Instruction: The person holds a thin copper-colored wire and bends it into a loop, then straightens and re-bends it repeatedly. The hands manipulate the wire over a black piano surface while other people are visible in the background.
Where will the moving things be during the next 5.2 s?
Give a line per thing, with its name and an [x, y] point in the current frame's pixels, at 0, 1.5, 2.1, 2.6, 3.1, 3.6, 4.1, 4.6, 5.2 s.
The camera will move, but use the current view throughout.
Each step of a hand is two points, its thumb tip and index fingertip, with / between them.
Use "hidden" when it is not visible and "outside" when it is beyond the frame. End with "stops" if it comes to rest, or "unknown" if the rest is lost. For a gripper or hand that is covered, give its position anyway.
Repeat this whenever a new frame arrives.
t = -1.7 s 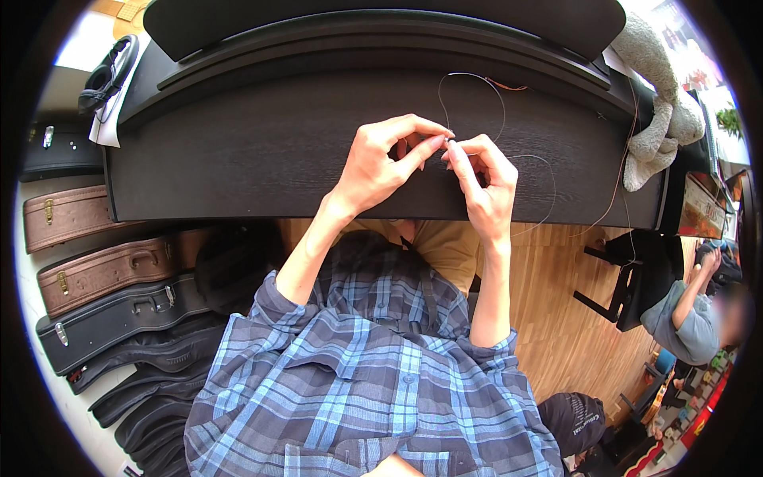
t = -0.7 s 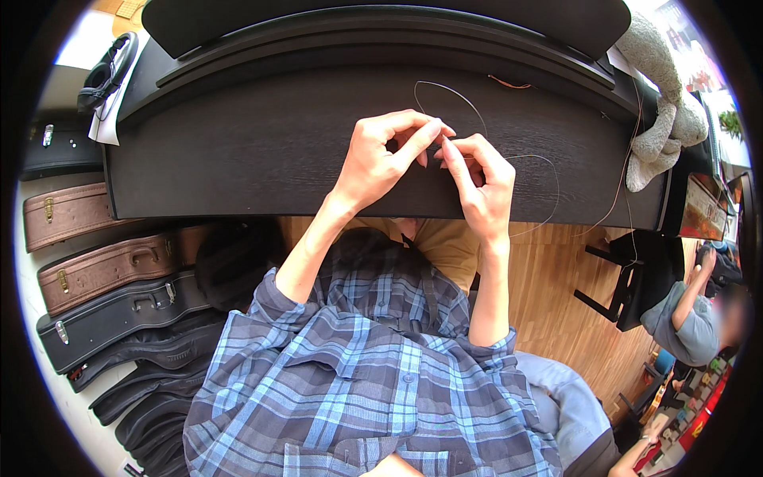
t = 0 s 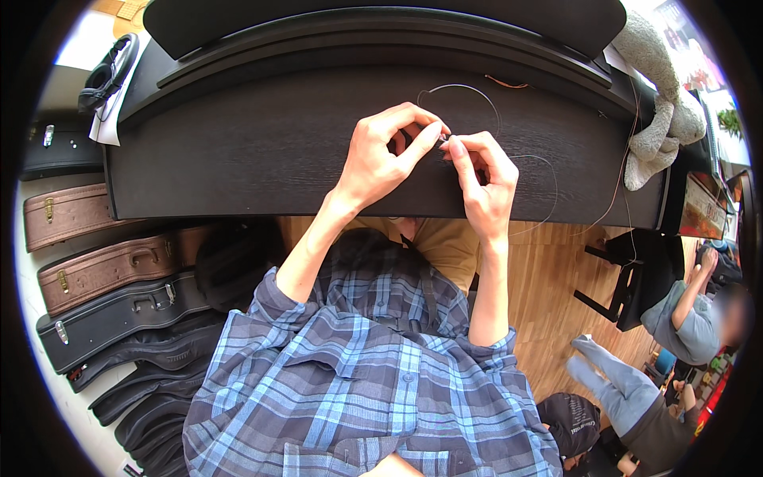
thin metal guitar string: [453, 141] [452, 143] [457, 143] [451, 143] [463, 152] [466, 164] [452, 165] [448, 158] [447, 144]
left hand: [436, 130]/[438, 127] [435, 135]/[439, 128] [444, 141]/[447, 127] [436, 127]/[422, 96] [444, 131]/[419, 89] [453, 145]/[441, 108] [443, 143]/[431, 103] [432, 149]/[430, 123] [413, 127]/[422, 132]
right hand: [451, 144]/[448, 144] [447, 147]/[448, 147] [440, 151]/[446, 152] [441, 149]/[444, 149] [449, 164]/[446, 158] [449, 179]/[447, 175] [435, 175]/[436, 173] [437, 160]/[436, 159] [451, 158]/[455, 162]

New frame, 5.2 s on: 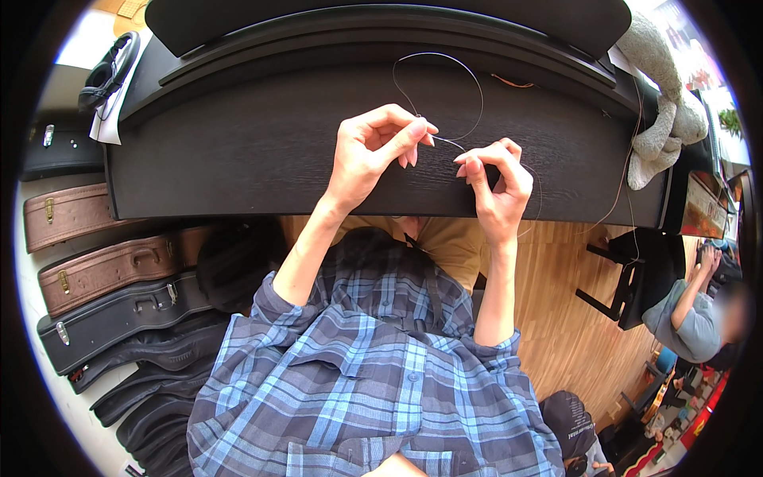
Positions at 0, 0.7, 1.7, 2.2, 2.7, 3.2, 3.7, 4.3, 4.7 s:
thin metal guitar string: [453, 143] [443, 131] [429, 123] [410, 106] [431, 123] [439, 134] [458, 157] [424, 154] [428, 141]
left hand: [419, 126]/[428, 131] [408, 119]/[413, 123] [370, 101]/[372, 113] [366, 100]/[362, 116] [397, 113]/[385, 128] [409, 122]/[398, 133] [426, 141]/[415, 142] [404, 128]/[390, 146] [413, 144]/[404, 148]
right hand: [457, 158]/[460, 161] [461, 158]/[470, 137] [588, 181]/[592, 172] [523, 178]/[514, 162] [479, 165]/[472, 153] [468, 170]/[449, 151] [472, 142]/[499, 115] [447, 160]/[443, 153] [443, 149]/[446, 144]

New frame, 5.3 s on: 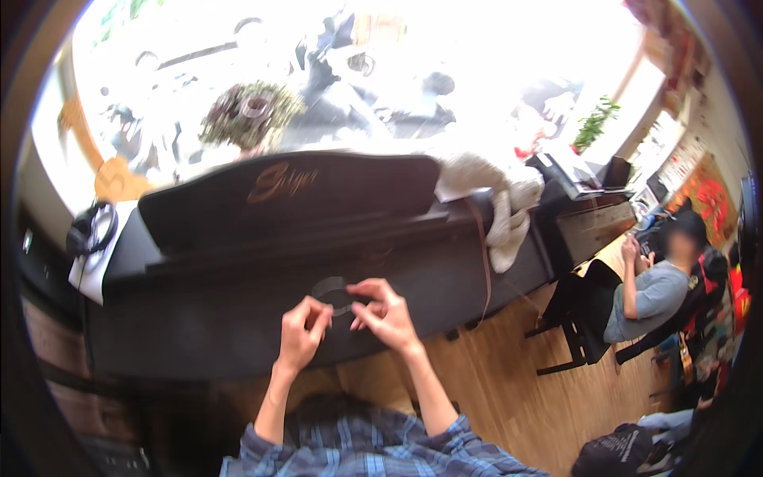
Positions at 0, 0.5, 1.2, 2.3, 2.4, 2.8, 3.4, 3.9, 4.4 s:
thin metal guitar string: [343, 310] [336, 295] [348, 303] [338, 298] [338, 297] [344, 300] [353, 314] stops
left hand: [328, 310]/[326, 318] [316, 297]/[314, 309] [335, 314]/[333, 314] [314, 299]/[313, 310] [313, 299]/[312, 310] [321, 302]/[317, 311] [340, 315]/[332, 318] [341, 320]/[335, 320] [324, 310]/[321, 317]
right hand: [356, 307]/[358, 291] [368, 312]/[356, 308] [359, 309]/[353, 299] [379, 308]/[376, 295] [378, 313]/[377, 299] [360, 319]/[359, 316] [351, 300]/[363, 302] [347, 302]/[355, 307] [360, 300]/[377, 262]

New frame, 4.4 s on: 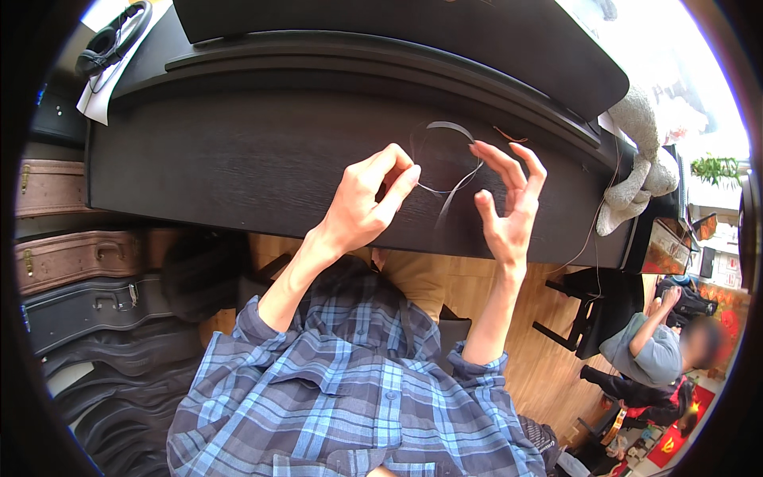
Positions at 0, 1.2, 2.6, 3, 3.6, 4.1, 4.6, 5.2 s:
thin metal guitar string: [451, 192] [404, 195] [428, 200] [431, 185] [427, 187] [419, 182] [390, 171] [401, 171]
left hand: [414, 175]/[405, 181] [364, 154]/[356, 168] [387, 160]/[388, 165] [372, 158]/[372, 169] [386, 173]/[375, 155] [367, 157]/[371, 157] [323, 140]/[335, 145] [335, 142]/[338, 144]
right hand: [469, 183]/[511, 146] [526, 216]/[542, 213] [477, 178]/[463, 179] [466, 165]/[457, 175] [457, 164]/[452, 173] [481, 169]/[468, 172] [532, 189]/[508, 180] [462, 177]/[520, 151]

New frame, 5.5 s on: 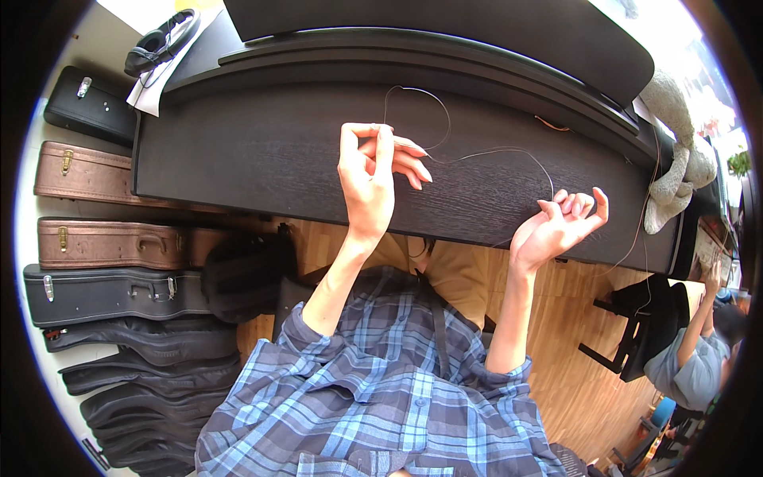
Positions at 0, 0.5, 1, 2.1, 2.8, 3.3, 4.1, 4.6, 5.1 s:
thin metal guitar string: [451, 161] [460, 166] [461, 174] [468, 177] [471, 170] [471, 171] [465, 168] [472, 170] [452, 177]
left hand: [386, 130]/[388, 134] [417, 141]/[413, 144] [423, 144]/[418, 146] [418, 142]/[421, 141] [452, 180]/[441, 148] [442, 163]/[448, 149] [445, 162]/[450, 157] [444, 155]/[448, 156] [418, 151]/[423, 158]
right hand: [547, 202]/[593, 189] [451, 189]/[466, 162] [459, 185]/[482, 166] [472, 186]/[473, 174] [480, 177]/[480, 167] [478, 179]/[479, 169] [470, 181]/[472, 165] [472, 183]/[477, 160] [458, 186]/[470, 169]

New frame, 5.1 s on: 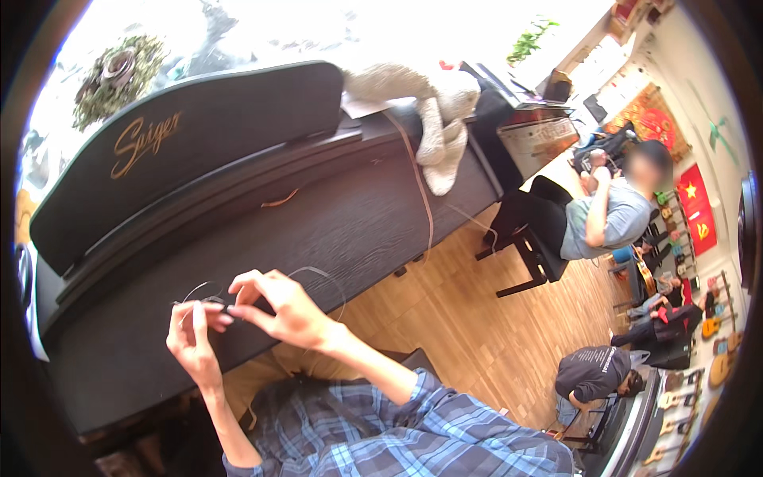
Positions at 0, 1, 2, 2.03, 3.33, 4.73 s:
thin metal guitar string: [230, 305] [241, 284] [265, 315] [263, 315] [255, 309] [239, 263]
left hand: [196, 303]/[204, 305] [220, 288]/[226, 287] [248, 309]/[238, 304] [246, 307]/[235, 302] [234, 285]/[232, 275] [184, 270]/[226, 249]
right hand: [237, 309]/[235, 291] [252, 290]/[249, 269] [245, 310]/[237, 280] [244, 306]/[237, 279] [250, 311]/[248, 289] [253, 270]/[243, 267]

